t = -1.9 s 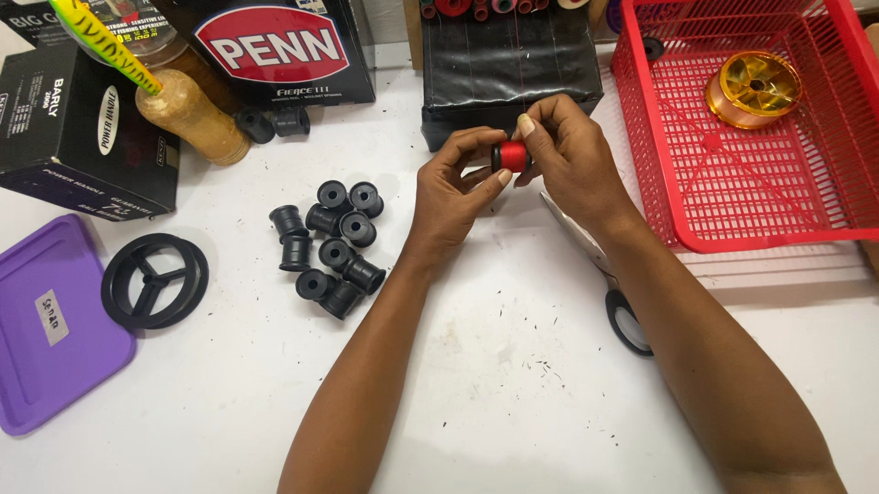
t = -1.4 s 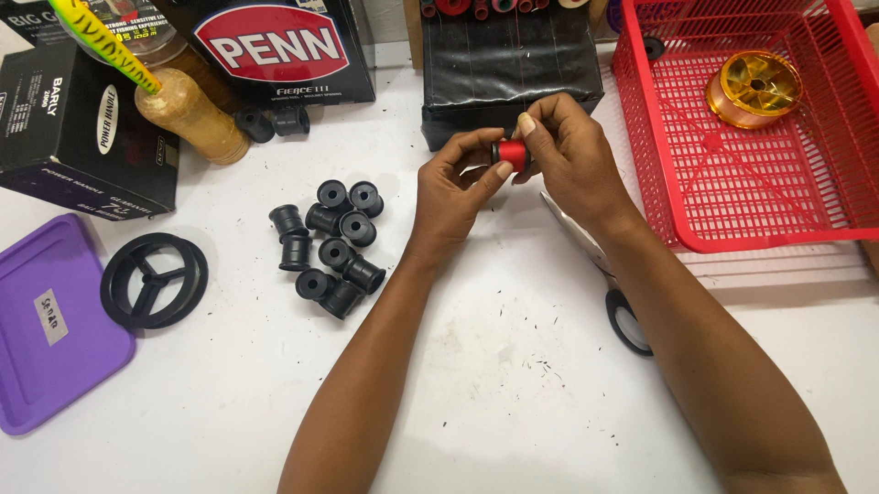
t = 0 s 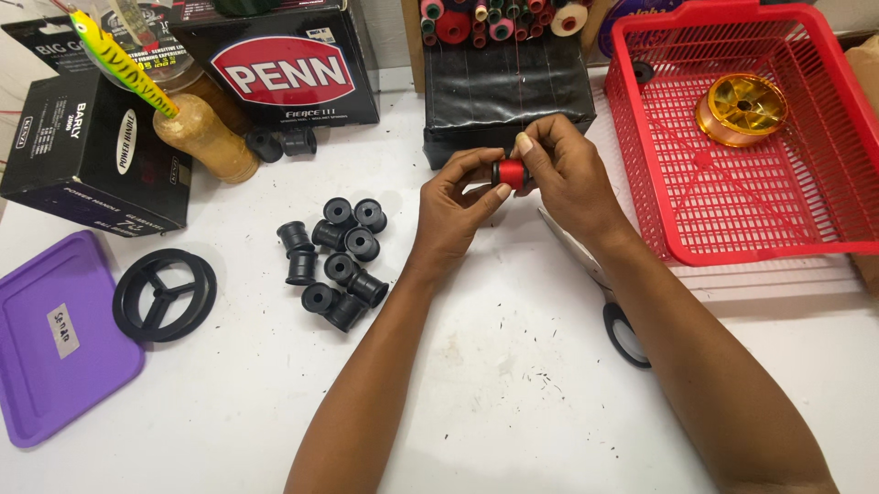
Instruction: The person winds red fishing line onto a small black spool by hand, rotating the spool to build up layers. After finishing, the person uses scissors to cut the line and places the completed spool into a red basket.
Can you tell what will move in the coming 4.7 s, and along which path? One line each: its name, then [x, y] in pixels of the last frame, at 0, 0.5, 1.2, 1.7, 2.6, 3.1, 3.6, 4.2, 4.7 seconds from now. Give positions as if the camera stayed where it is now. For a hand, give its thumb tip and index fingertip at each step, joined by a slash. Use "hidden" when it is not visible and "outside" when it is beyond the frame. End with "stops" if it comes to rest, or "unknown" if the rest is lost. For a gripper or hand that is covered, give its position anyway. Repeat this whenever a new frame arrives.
small black spool with red line: [511, 174] [509, 174] [510, 171] [511, 170] [510, 170] [505, 171] [503, 166] [499, 162] [500, 155]
left hand: [515, 188]/[502, 151] [516, 192]/[499, 157] [516, 188]/[502, 148] [517, 185]/[502, 146] [519, 189]/[504, 146] [519, 186]/[493, 137] [518, 175]/[494, 138] [508, 173]/[487, 135] [511, 174]/[484, 130]

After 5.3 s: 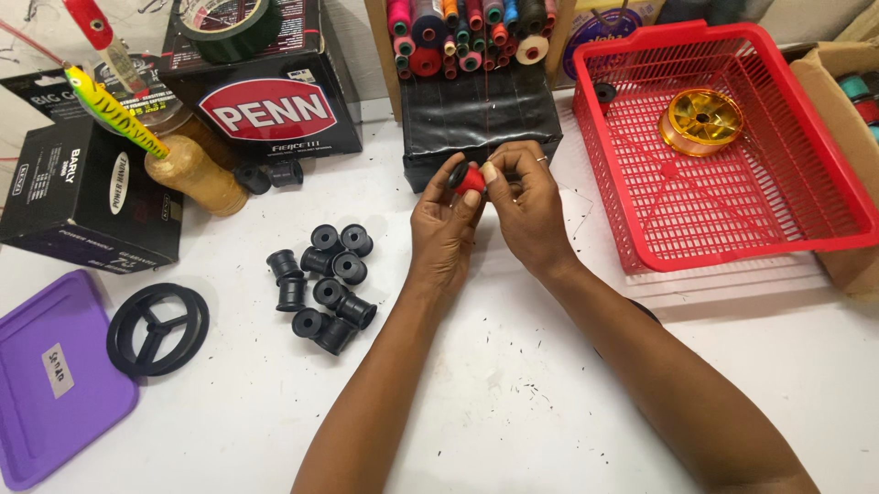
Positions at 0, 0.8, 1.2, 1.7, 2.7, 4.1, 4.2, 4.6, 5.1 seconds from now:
small black spool with red line: [470, 180] [471, 182] [469, 179] [466, 180] [470, 185] [459, 204] stops
black-handled scissors: hidden hidden hidden hidden hidden [594, 298] [596, 299] [588, 286] [550, 264]
left hand: [480, 193]/[460, 157] [482, 194]/[459, 156] [480, 191]/[460, 160] [473, 190]/[457, 161] [481, 196]/[463, 165] [471, 205]/[446, 184] [470, 207]/[447, 186] stops
right hand: [492, 164]/[490, 170] [493, 167]/[492, 175] [492, 167]/[491, 173] [490, 164]/[489, 169] [492, 160]/[489, 163] [620, 347]/[640, 337] [626, 355]/[638, 349] [583, 329]/[599, 322] [542, 304]/[566, 294]

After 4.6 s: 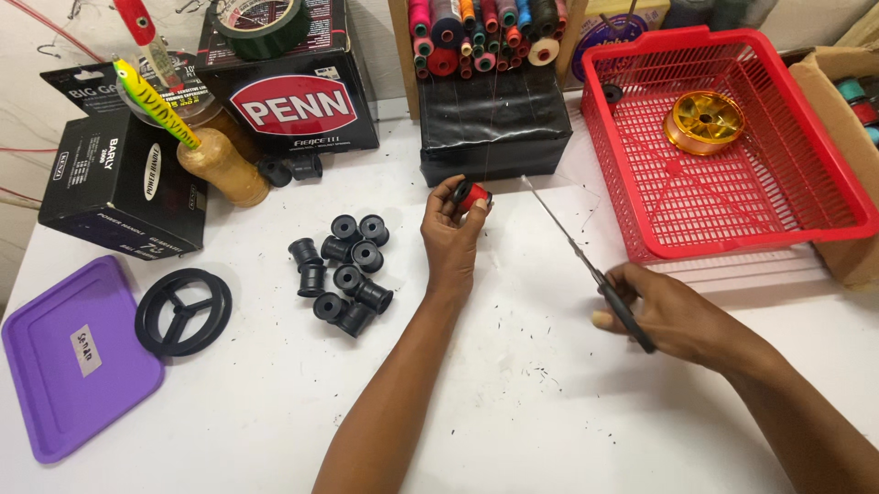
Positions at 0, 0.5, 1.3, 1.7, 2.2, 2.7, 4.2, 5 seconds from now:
small black spool with red line: [474, 198] [476, 199] [469, 194] [487, 195] [504, 203] [513, 207] [591, 158] [622, 101]
black-handled scissors: [596, 274] [560, 254] [582, 282] stops
left hand: [482, 200]/[463, 179] [488, 203]/[465, 181] [482, 202]/[458, 175] [497, 207]/[473, 178] [514, 217]/[490, 183] [521, 222]/[500, 186] [556, 233]/[460, 161] [517, 203]/[511, 181]
right hand: [591, 315]/[606, 308] [552, 291]/[574, 283] [596, 315]/[616, 297] [603, 327]/[624, 327] [517, 188]/[523, 175] [528, 188]/[532, 197] [598, 169]/[594, 136] [620, 99]/[634, 98]

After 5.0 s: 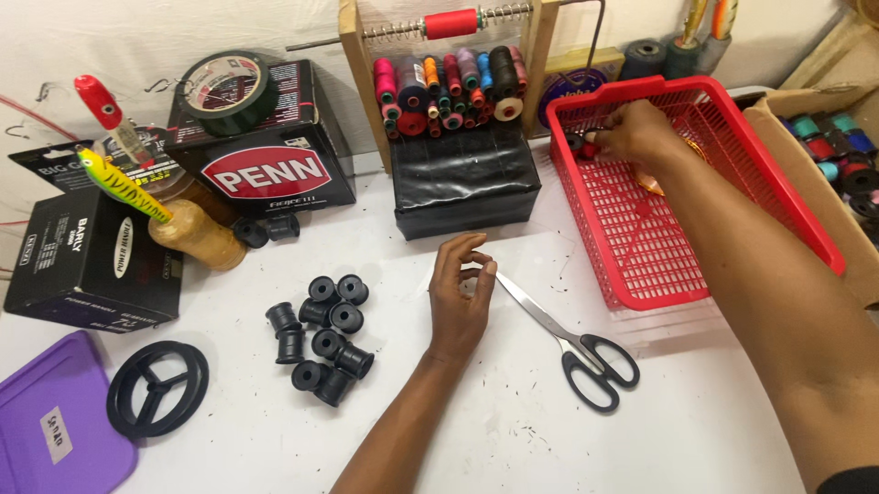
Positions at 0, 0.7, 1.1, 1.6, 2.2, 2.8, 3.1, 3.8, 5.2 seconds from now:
bright pink thread spool: [385, 78] [385, 78] [385, 78] [387, 78] [388, 128] [454, 156] [465, 172] [477, 184] [468, 153]
left hand: [491, 263]/[485, 240] [470, 245]/[477, 234] [387, 170]/[395, 160] [375, 163]/[381, 153] [367, 139]/[397, 126] [454, 158]/[439, 147] [439, 167]/[431, 155] [469, 199]/[467, 155] [462, 162]/[454, 143]
right hand: [588, 145]/[602, 142] [522, 37]/[524, 21] [402, 118]/[405, 88] [383, 102]/[397, 89] [405, 141]/[400, 118] [463, 166]/[450, 138] [478, 184]/[465, 152] [489, 203]/[478, 158] [510, 246]/[516, 246]

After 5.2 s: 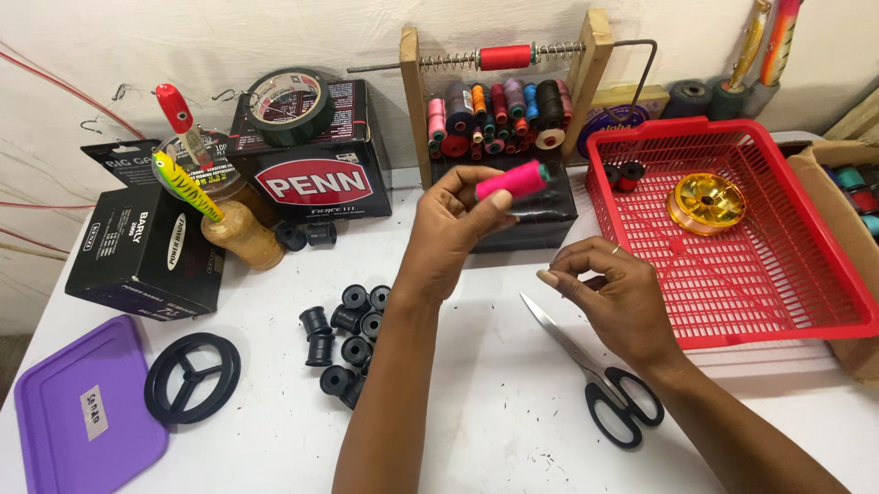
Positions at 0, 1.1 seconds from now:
bright pink thread spool: [512, 182] [540, 221]
left hand: [509, 193]/[500, 173] [497, 211]/[502, 165]
right hand: [546, 276]/[551, 276] [527, 237]/[540, 209]

